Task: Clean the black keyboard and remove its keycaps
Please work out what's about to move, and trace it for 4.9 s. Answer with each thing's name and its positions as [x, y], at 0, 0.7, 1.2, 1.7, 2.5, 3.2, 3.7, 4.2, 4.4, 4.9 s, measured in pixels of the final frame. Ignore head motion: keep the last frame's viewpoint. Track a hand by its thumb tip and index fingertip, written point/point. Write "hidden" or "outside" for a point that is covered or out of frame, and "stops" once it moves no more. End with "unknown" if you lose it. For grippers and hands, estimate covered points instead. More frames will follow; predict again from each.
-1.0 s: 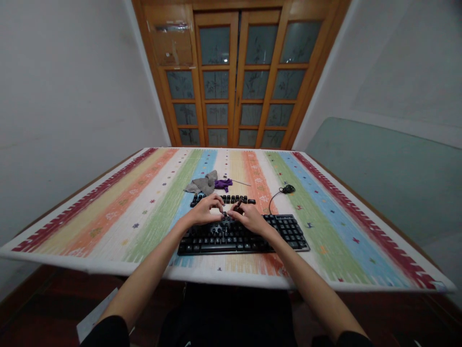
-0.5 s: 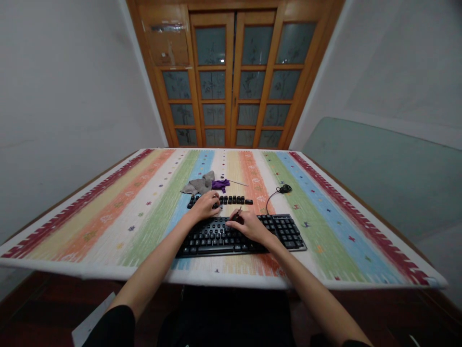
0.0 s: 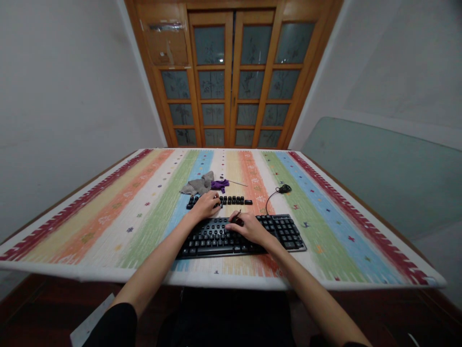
keycap puller: [236, 217] [235, 215] [225, 217] [230, 210] [240, 209] [241, 217] [234, 220] [233, 210] [234, 208] [240, 204]
black keycap: hidden hidden hidden [222, 221] [227, 213] [224, 206] [223, 206] hidden hidden hidden
left hand: [219, 207]/[219, 206] [218, 207]/[218, 207] [217, 222]/[217, 222] [217, 225]/[219, 221] [224, 216]/[225, 215] [224, 207]/[224, 208] [223, 207]/[224, 208] [222, 207]/[224, 207] [222, 208]/[224, 208] [231, 225]/[232, 221]
right hand: [224, 225]/[229, 225] [224, 224]/[228, 225] [216, 228]/[221, 224] [221, 214]/[227, 220] [231, 216]/[233, 219] [231, 224]/[233, 224] [224, 229]/[229, 227] [224, 219]/[226, 220] [225, 215]/[230, 221] [231, 210]/[233, 214]

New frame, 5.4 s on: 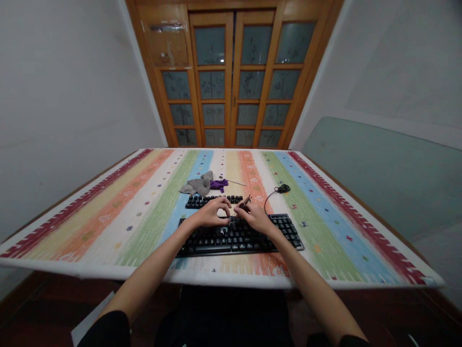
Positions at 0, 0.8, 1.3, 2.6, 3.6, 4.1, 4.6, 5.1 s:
keycap puller: [244, 203] [246, 216] [236, 218] [247, 202] [254, 204] stops
black keycap: [232, 219] [225, 204] [225, 205] hidden hidden hidden hidden hidden
black keycap: hidden hidden hidden [237, 218] [237, 212] [237, 212] [239, 210] [238, 208]
left hand: [229, 220]/[230, 219] [227, 206]/[226, 206] [227, 206]/[226, 205] [232, 218]/[233, 213] [235, 215]/[235, 212] [235, 216]/[237, 213] [236, 212]/[237, 210] [235, 210]/[236, 208]
right hand: [234, 208]/[235, 213] [236, 222]/[238, 223] [227, 228]/[232, 225] [238, 208]/[239, 212] [246, 205]/[244, 211] [244, 207]/[243, 208] stops

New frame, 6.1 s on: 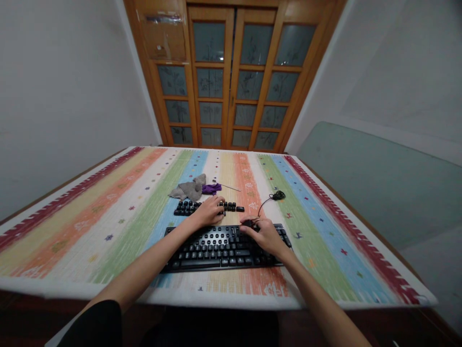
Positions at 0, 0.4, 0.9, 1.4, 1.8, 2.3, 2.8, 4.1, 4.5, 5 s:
keycap puller: [249, 223] [249, 230] [245, 232] [245, 232] [245, 232] [246, 232] [245, 232] [232, 233] [231, 233] [232, 222]
left hand: [223, 215]/[223, 214] [222, 214]/[222, 215] [221, 215]/[220, 214] [220, 214]/[220, 214] [222, 215]/[223, 213] [223, 214]/[223, 214] [223, 214]/[223, 214] [227, 273]/[229, 235] [224, 275]/[228, 238] [221, 276]/[227, 239]
right hand: [241, 227]/[240, 224] [239, 235]/[239, 235] [235, 236]/[236, 235] [235, 236]/[236, 236] [235, 236]/[236, 235] [235, 236]/[236, 234] [235, 236]/[236, 235] [222, 242]/[228, 240] [220, 243]/[227, 242] [222, 232]/[227, 237]

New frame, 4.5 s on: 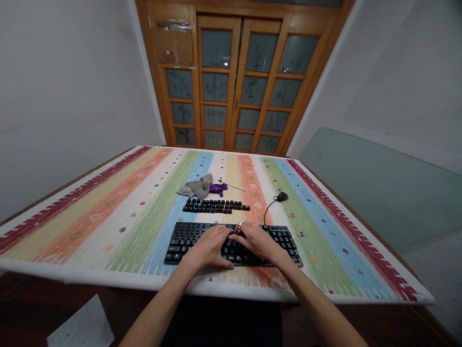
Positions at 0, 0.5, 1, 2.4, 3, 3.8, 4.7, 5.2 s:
keycap puller: [239, 228] [240, 218] [246, 214] [260, 219] [258, 229] [246, 223] [254, 217] [256, 218]
black keycap: hidden [237, 234] [242, 229] [236, 211] [235, 210] hidden [236, 212] [236, 212]
left hand: [232, 268]/[236, 234] [230, 269]/[235, 235] [236, 261]/[233, 232] [235, 214]/[235, 213] [235, 213]/[235, 213] [234, 218]/[234, 219] [244, 240]/[245, 234] [241, 236]/[241, 233]
right hand: [229, 237]/[235, 237] [231, 227]/[235, 232] [237, 221]/[239, 226] [248, 226]/[248, 228] [246, 236]/[248, 236] [236, 234]/[240, 235] [243, 225]/[244, 229] [245, 225]/[245, 227]

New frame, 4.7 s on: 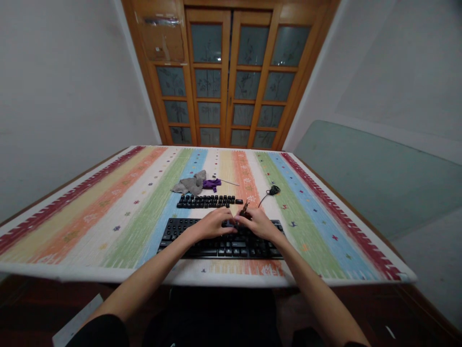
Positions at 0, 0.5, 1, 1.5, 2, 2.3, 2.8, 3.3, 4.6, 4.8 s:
keycap puller: [244, 209] [246, 210] [254, 211] [253, 221] [252, 220] [252, 222] [252, 222] [253, 220] [241, 224] hidden
black keycap: [235, 222] [234, 223] [235, 210] [232, 205] stops
left hand: [236, 233]/[237, 226] [233, 229]/[233, 226] [232, 213]/[233, 212] [232, 206]/[232, 206] [232, 206]/[230, 206] [232, 206]/[231, 206] [230, 216]/[230, 217] [226, 227]/[228, 225] [236, 234]/[236, 234] [237, 236]/[237, 232]
right hand: [234, 218]/[236, 221] [236, 217]/[236, 220] [243, 216]/[243, 219] [244, 227]/[245, 228] [243, 226]/[244, 227] [241, 226]/[243, 226] [241, 226]/[244, 226] [243, 223]/[245, 225] [243, 235]/[239, 235] [243, 236]/[240, 233]

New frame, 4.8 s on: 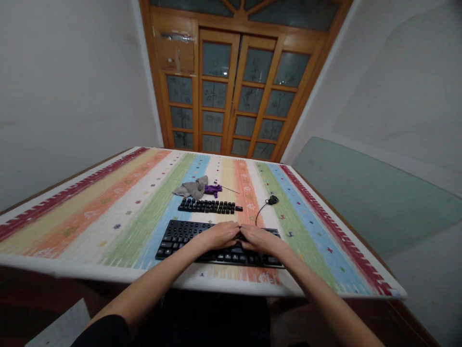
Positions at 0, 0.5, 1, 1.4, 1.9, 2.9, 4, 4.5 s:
keycap puller: hidden hidden hidden [245, 225] [239, 217] [237, 217] [195, 213] [170, 234]
black keycap: hidden hidden hidden [243, 229] [238, 212] stops
left hand: [236, 242]/[237, 238] [237, 241]/[238, 237] [237, 240]/[238, 237] [238, 231]/[240, 224] [183, 225]/[185, 219] [163, 231]/[165, 226] [163, 238]/[168, 236] [164, 239]/[169, 237]
right hand: [242, 242]/[239, 239] [241, 241]/[240, 238] [242, 240]/[240, 238] [248, 228]/[245, 228] [242, 216]/[239, 215] [244, 215]/[241, 215] [195, 216]/[191, 220] [167, 244]/[170, 242]

